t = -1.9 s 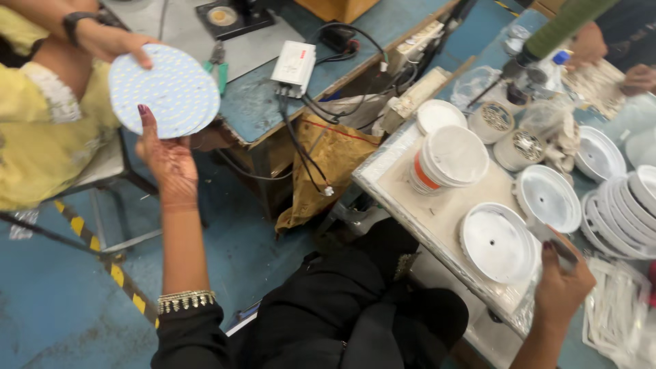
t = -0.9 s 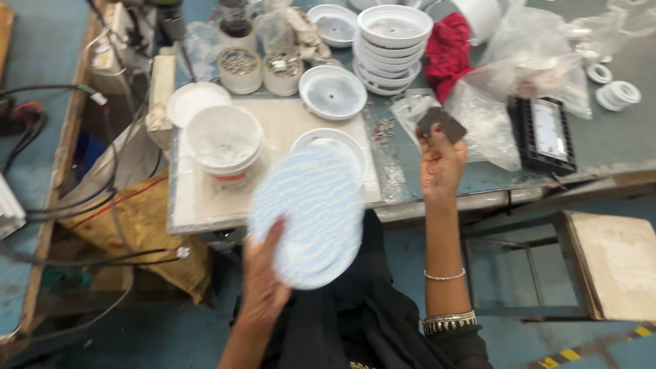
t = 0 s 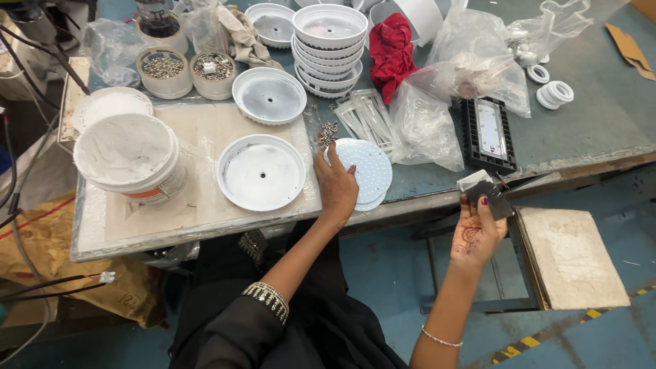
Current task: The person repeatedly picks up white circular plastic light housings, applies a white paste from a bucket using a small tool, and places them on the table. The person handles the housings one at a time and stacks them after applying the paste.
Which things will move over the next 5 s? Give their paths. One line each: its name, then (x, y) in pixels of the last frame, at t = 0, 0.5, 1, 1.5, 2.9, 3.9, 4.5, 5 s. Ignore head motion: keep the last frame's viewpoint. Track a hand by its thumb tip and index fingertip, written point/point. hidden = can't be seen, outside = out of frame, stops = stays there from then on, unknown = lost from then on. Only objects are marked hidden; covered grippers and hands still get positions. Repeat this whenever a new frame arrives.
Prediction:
dark flat paste scraper: (486, 196) (490, 207) (474, 185) (188, 123) (145, 145) (123, 87) (98, 192) (145, 191)
round LED board: hidden (361, 168) (374, 159) (135, 285) (22, 268) (69, 187) (122, 173) (146, 199)
left hand: (355, 167)/(332, 143) (396, 199)/(369, 138) (415, 188)/(375, 122) (47, 308)/(160, 233) outside/(19, 220) outside/(54, 141) (53, 195)/(132, 148) (87, 206)/(152, 163)
right hand: (484, 199)/(492, 190) (487, 210)/(494, 201) (477, 190)/(483, 180) (197, 129)/(184, 118) (145, 148)/(136, 144) (133, 83)/(118, 73) (159, 218)/(83, 196) (139, 197)/(99, 171)

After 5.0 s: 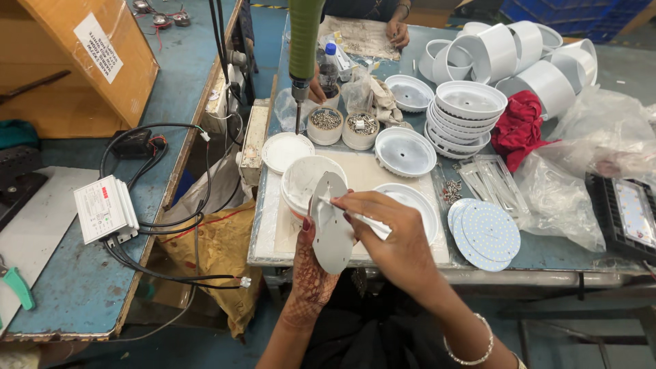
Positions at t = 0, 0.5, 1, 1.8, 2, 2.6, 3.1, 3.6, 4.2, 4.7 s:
dark flat paste scraper: (361, 218) (378, 201) (376, 219) (355, 221) (356, 249) (361, 204) (374, 252) (371, 239) (383, 240) (407, 251)
round LED board: (332, 222) (338, 227) (344, 224) (340, 221) (337, 218) (341, 226) (337, 222) (341, 221) (346, 223) (365, 226)
left hand: (304, 221)/(333, 194) (315, 236)/(327, 189) (338, 240)/(337, 184) (312, 211)/(346, 200) (307, 204)/(347, 198) (300, 208)/(339, 197) (297, 201)/(338, 191) (301, 203)/(341, 190) (328, 229)/(334, 186) (368, 259)/(340, 179)
right hand: (353, 222)/(336, 197) (367, 202)/(367, 197) (362, 222)/(362, 210) (353, 222)/(344, 206) (353, 246)/(342, 229) (369, 211)/(355, 193) (373, 249)/(362, 233) (376, 243)/(363, 224) (379, 241)/(372, 226) (396, 253)/(393, 236)

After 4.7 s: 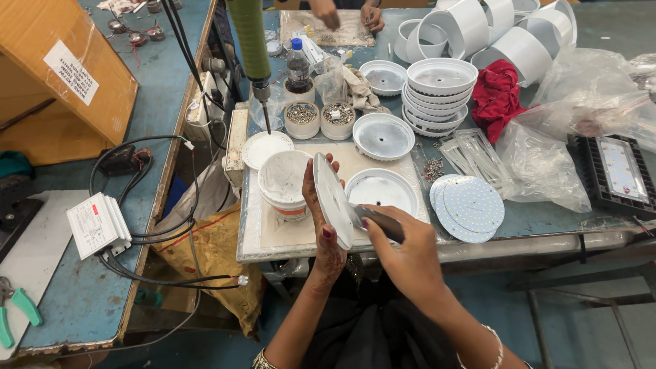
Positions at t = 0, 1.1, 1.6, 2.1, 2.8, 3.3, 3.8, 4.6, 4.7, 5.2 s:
dark flat paste scraper: (377, 221) (359, 191) (359, 225) (344, 258) (394, 213) (520, 218) (543, 220) (594, 230) (601, 235) (615, 243)
round LED board: (332, 201) (338, 225) (322, 222) (326, 223) (339, 206) (413, 197) (424, 192) (411, 42) (412, 30) (414, 49)
white round light housing: (382, 197) (382, 197) (382, 197) (382, 197) (382, 197) (382, 197) (401, 199) (397, 43) (400, 30) (409, 51)
left hand: (330, 229)/(309, 161) (334, 263)/(307, 185) (295, 257)/(319, 210) (302, 241)/(325, 194) (286, 192)/(342, 173) (405, 223)/(397, 181) (393, 205)/(378, 175) (360, 82)/(349, 75) (364, 59)/(354, 58) (375, 56)/(358, 57)
right hand: (366, 224)/(363, 209) (352, 195)/(350, 176) (348, 223)/(344, 204) (339, 250)/(331, 229) (393, 217)/(387, 206) (514, 216)/(516, 211) (540, 219)/(538, 220) (591, 231)/(598, 229) (595, 237)/(599, 234) (611, 241)/(605, 234)

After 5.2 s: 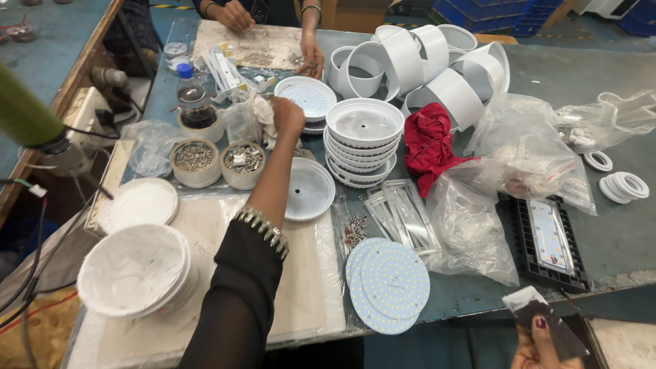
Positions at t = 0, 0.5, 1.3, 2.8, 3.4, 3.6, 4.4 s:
dark flat paste scraper: (543, 321) (473, 292) (142, 246) (136, 288) (132, 292) (136, 267) (266, 250)
round LED board: (305, 100) (246, 29) stops
white round light housing: (304, 99) (245, 32) stops
white round light housing: (303, 190) (292, 190) (203, 332) stops
white paste bucket: (139, 274) (139, 274) (145, 270) (146, 290) (143, 285) (140, 274) (134, 277)
left hand: (291, 89)/(272, 88) (299, 210)/(305, 210) (184, 301)/(90, 277) (182, 320)/(114, 263) (179, 318)/(112, 261) (176, 311)/(112, 256) (184, 336)/(166, 320)
right hand: (539, 318)/(534, 308) (464, 291)/(476, 279) (153, 251)/(141, 237) (146, 293)/(119, 288) (135, 298)/(126, 272) (126, 269)/(133, 240) (266, 253)/(251, 237)

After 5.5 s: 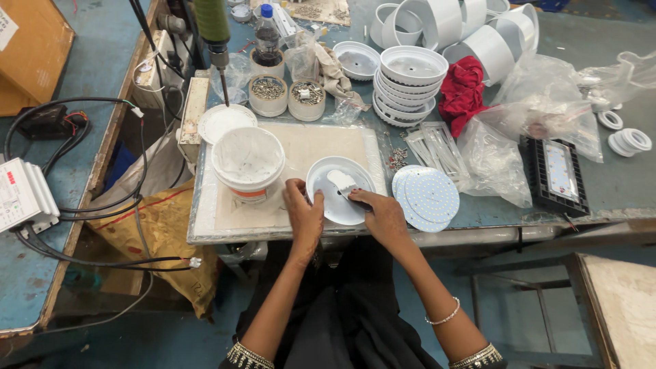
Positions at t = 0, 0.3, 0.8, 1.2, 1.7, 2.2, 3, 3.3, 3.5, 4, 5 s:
dark flat paste scraper: (354, 196) (379, 206) (364, 172) (356, 206) (362, 213) (371, 210) (377, 189) (362, 206) (375, 208) (366, 194) (380, 202)
white round light housing: (340, 191) (351, 196) (358, 201) (357, 195) (348, 189) (360, 193) (365, 207) (366, 208) (366, 209) (368, 214) (367, 207)
left hand: (319, 190)/(305, 184) (328, 181)/(320, 168) (347, 174)/(346, 157) (347, 160)/(349, 151) (335, 150)/(341, 147) (353, 153)/(354, 144) (351, 182)/(349, 166) (351, 187)/(348, 168) (350, 190)/(347, 172) (353, 197)/(350, 177) (347, 179)/(349, 169)
right hand: (371, 211)/(352, 195) (377, 206)/(368, 194) (360, 176)/(362, 171) (352, 206)/(346, 189) (370, 228)/(353, 218) (371, 213)/(365, 198) (373, 190)/(374, 179) (363, 212)/(364, 203) (371, 213)/(372, 209) (363, 198)/(367, 196) (375, 203)/(375, 188)

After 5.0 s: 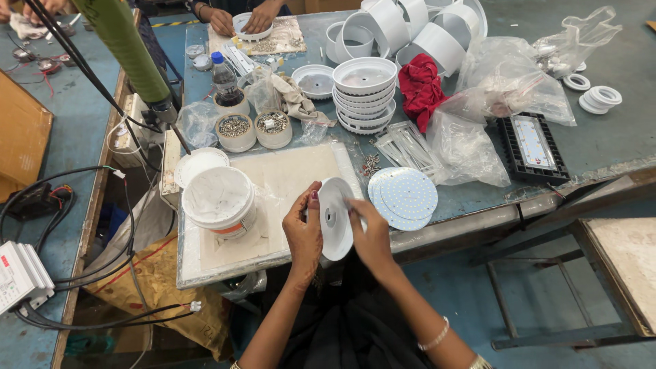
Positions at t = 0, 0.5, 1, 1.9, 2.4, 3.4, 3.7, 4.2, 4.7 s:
dark flat paste scraper: (355, 210) (335, 252) (329, 220) (356, 209) (344, 239) (326, 241) (339, 195) (464, 175) (512, 183)
white round light housing: (335, 218) (333, 216) (329, 214) (333, 216) (332, 216) (330, 215) (318, 211) (314, 207) (314, 207)
left hand: (315, 195)/(317, 185) (316, 187)/(318, 179) (309, 184)/(311, 177) (314, 192)/(313, 181) (315, 194)/(312, 184) (307, 196)/(305, 187) (288, 184)/(292, 180) (361, 176)/(341, 149) (437, 216)/(422, 162)
right hand: (350, 212)/(347, 198) (345, 255)/(328, 239) (338, 229)/(328, 215) (351, 212)/(350, 201) (347, 241)/(346, 233) (326, 251)/(324, 226) (338, 196)/(336, 185) (464, 181)/(466, 177) (513, 189)/(518, 183)

